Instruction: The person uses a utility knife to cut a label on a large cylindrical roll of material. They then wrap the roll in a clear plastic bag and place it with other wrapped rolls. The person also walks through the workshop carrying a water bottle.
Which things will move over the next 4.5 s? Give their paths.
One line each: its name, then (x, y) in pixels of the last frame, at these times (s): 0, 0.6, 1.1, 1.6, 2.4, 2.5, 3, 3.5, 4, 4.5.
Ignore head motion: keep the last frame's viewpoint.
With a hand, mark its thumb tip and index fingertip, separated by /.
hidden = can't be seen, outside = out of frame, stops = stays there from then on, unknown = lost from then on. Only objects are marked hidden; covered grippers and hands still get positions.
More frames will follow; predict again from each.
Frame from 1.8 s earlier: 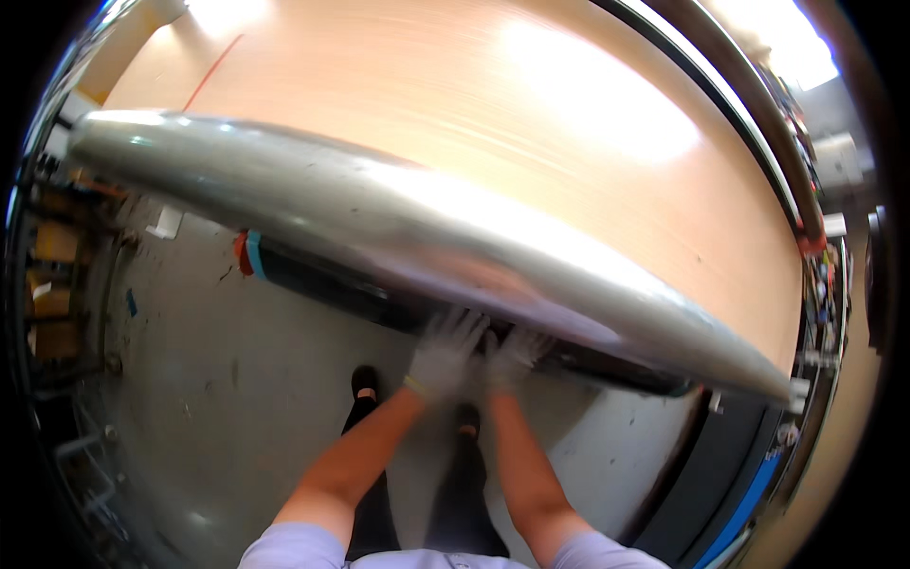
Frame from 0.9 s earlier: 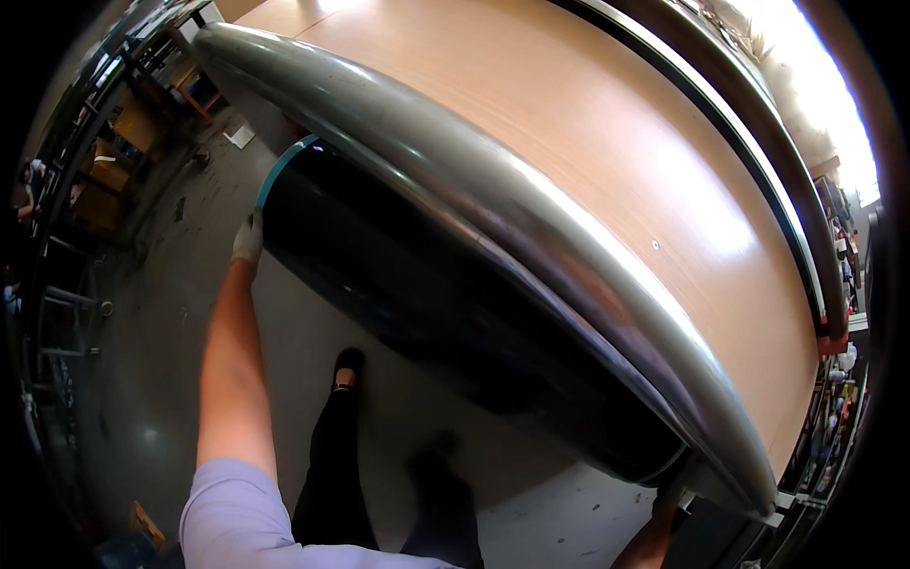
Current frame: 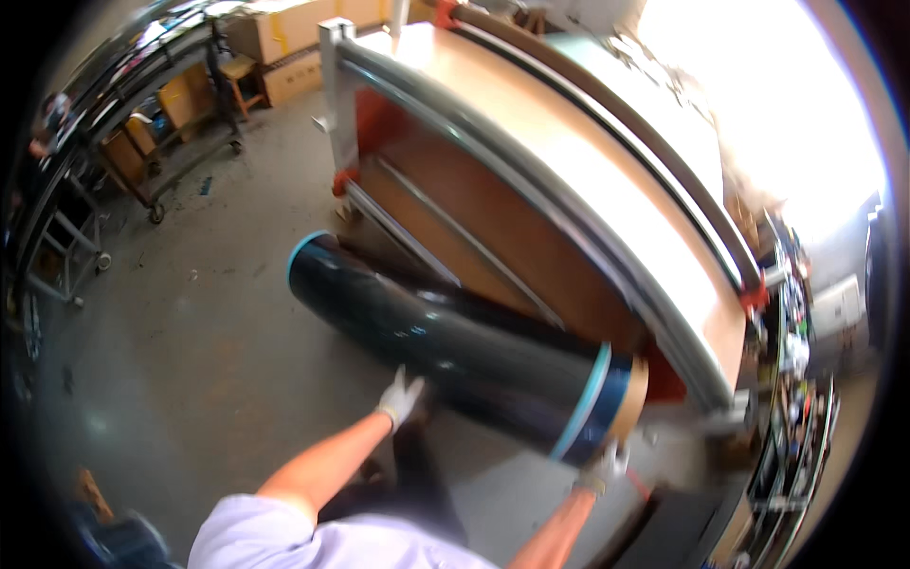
large dark film roll on a cardboard core: (462, 356) (406, 276) (197, 289) (211, 357) (228, 366) (228, 367) (230, 370) (224, 363) (222, 352) (226, 353)
left hand: (420, 383)/(398, 364) (296, 292)/(275, 250) (80, 391)/(95, 357) (148, 468)/(100, 440) (161, 481)/(116, 444) (164, 488)/(116, 444) (186, 486)/(121, 463) (172, 457)/(103, 430) (154, 434)/(86, 424) (164, 425)/(82, 410)
right hand: (614, 429)/(613, 427) (473, 377)/(496, 382) (265, 350)/(242, 320) (249, 378)/(248, 352) (286, 382)/(289, 359) (287, 381)/(289, 358) (285, 379)/(289, 361) (273, 385)/(272, 355) (267, 366)/(265, 341) (264, 364)/(271, 336)

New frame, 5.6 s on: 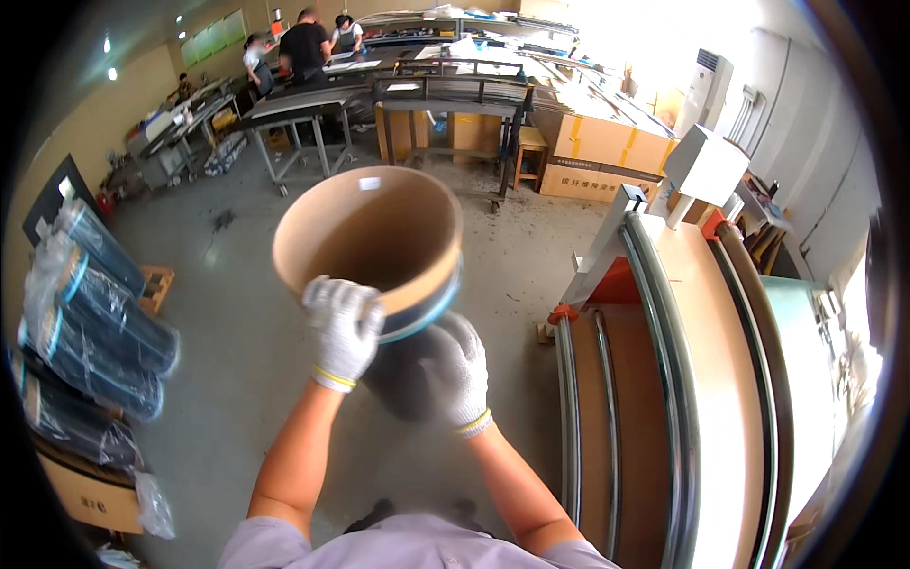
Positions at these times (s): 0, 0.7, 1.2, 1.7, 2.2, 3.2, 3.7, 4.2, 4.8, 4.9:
large dark film roll on a cardboard core: (381, 277) (308, 255) (310, 278) stops
black marker pen: hidden hidden hidden hidden hidden hidden (820, 316) (820, 316) (823, 338) (820, 329)
left hand: (378, 301)/(370, 296) (211, 256)/(218, 247) (261, 230)/(256, 233) (426, 195)/(418, 202) (507, 165)/(499, 168) (669, 204)/(662, 203) (757, 257)/(754, 259) (810, 311)/(812, 312) (818, 340)/(819, 340) (820, 344)/(818, 343)
right hand: (429, 363)/(437, 330) (435, 325)/(432, 315) (469, 286)/(468, 284) (522, 231)/(524, 236) (592, 248)/(592, 258) (706, 281)/(704, 286) (771, 293)/(767, 297) (780, 306)/(775, 306) (786, 298)/(782, 298) (785, 296)/(781, 296)

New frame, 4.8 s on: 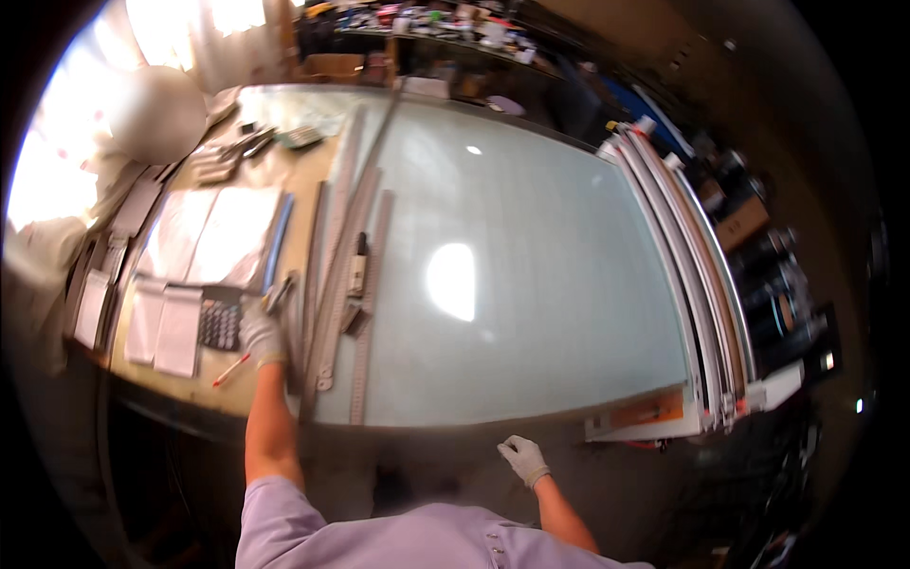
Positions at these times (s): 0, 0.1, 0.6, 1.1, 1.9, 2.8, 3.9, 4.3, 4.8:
large dark film roll on a cardboard core: (774, 321) (774, 321) (774, 321) (774, 321) (774, 321) (775, 318) (774, 287) (771, 281) (773, 275)
yellow and black utility knife: (282, 293) (272, 290) (607, 442) (706, 476) (776, 435) (790, 324) (775, 290) (776, 285) (779, 284)
black marker pen: (267, 300) (313, 328) (613, 449) (721, 523) (771, 470) (788, 328) (784, 291) stops
left hand: (265, 311)/(255, 311) (270, 300)/(258, 309) (580, 442)/(572, 435) (691, 490)/(693, 481) (775, 436)/(772, 439) (784, 326)/(787, 320) (772, 295)/(764, 291) (773, 291)/(764, 286) (776, 287)/(766, 285)
right hand: (499, 447)/(505, 450) (507, 450)/(511, 453) (603, 454)/(596, 453) (710, 522)/(705, 520) (759, 472)/(757, 472) (786, 330)/(786, 327) (781, 290)/(781, 287) (779, 283)/(779, 282) (780, 282)/(780, 280)

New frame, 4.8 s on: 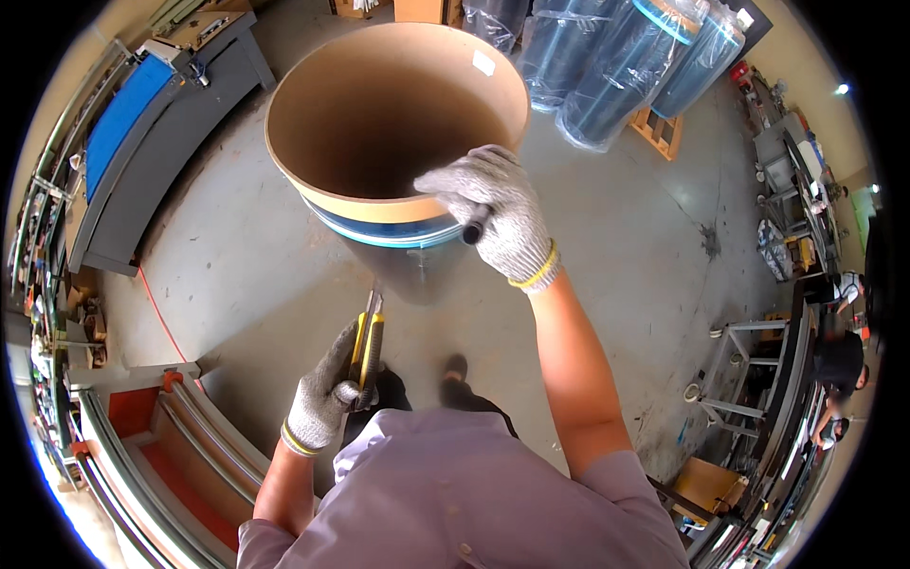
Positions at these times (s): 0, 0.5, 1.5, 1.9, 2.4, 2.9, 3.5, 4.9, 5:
large dark film roll on a cardboard core: (398, 156) (432, 187) (417, 244) (416, 237) (414, 228) (422, 232) (431, 226) (447, 207) (449, 204)
yellow and black utility knife: (367, 349) (302, 303) (309, 291) (315, 299) (320, 300) (332, 299) (337, 297) (353, 296) (354, 295)
black marker pen: (476, 225) (507, 254) (547, 225) (555, 244) (584, 277) (534, 229) (537, 225) (536, 216) (540, 215)
left hand: (359, 393)/(355, 328) (288, 327)/(303, 282) (300, 300)/(303, 271) (297, 311)/(301, 280) (300, 314)/(302, 283) (311, 318)/(313, 279) (306, 326)/(311, 285) (326, 330)/(324, 282) (327, 330)/(325, 283)
right hand: (442, 195)/(433, 182) (456, 193)/(463, 194) (513, 193)/(511, 181) (521, 198)/(514, 184) (546, 198)/(533, 195) (506, 192)/(491, 183) (513, 192)/(492, 172) (503, 180)/(495, 160) (505, 181)/(497, 160)

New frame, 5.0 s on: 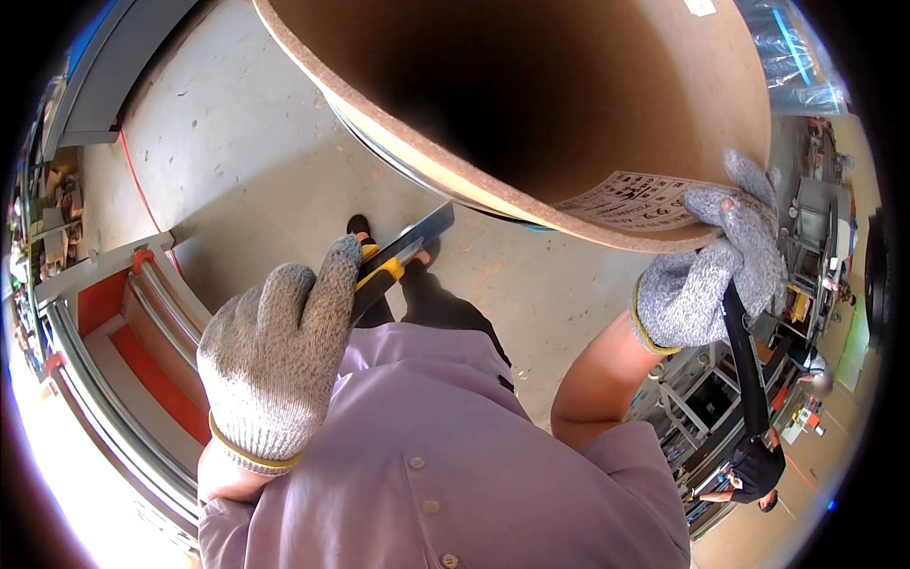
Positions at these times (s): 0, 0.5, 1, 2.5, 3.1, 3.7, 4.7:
large dark film roll on a cardboard core: (509, 111) (508, 116) (505, 117) (507, 103) (506, 104) (504, 102) (502, 91)
right hand: (728, 253)/(719, 193) (723, 263)/(711, 200) (720, 261)/(707, 199) (711, 269)/(694, 209) (708, 261)/(696, 205) stops

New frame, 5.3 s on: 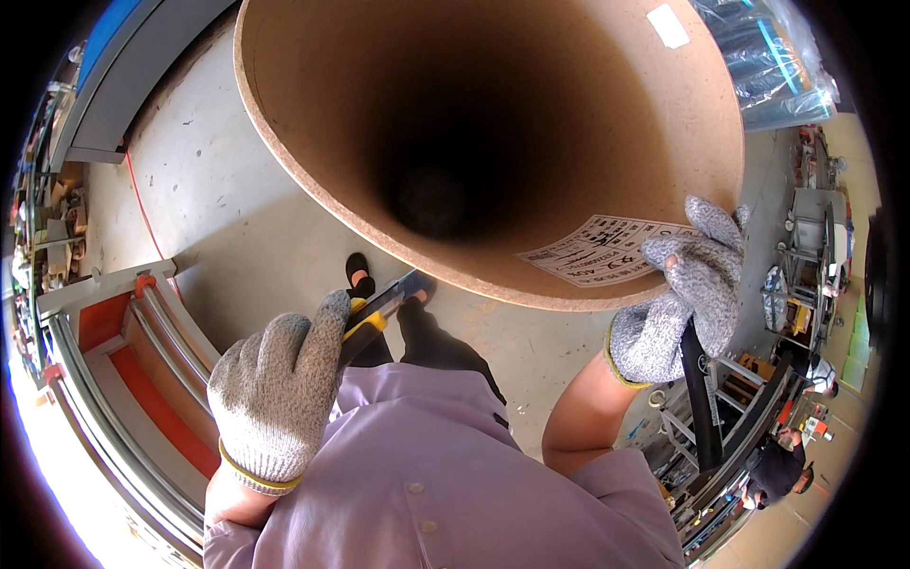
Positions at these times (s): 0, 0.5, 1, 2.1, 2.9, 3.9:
large dark film roll on a cardboard core: (481, 151) (482, 153) (482, 150) (491, 119) (490, 122) (492, 127)
right hand: (678, 305)/(661, 249) (676, 306)/(660, 253) (676, 309)/(654, 260) (663, 293)/(649, 277) (672, 301)/(653, 277) (671, 295)/(657, 276)

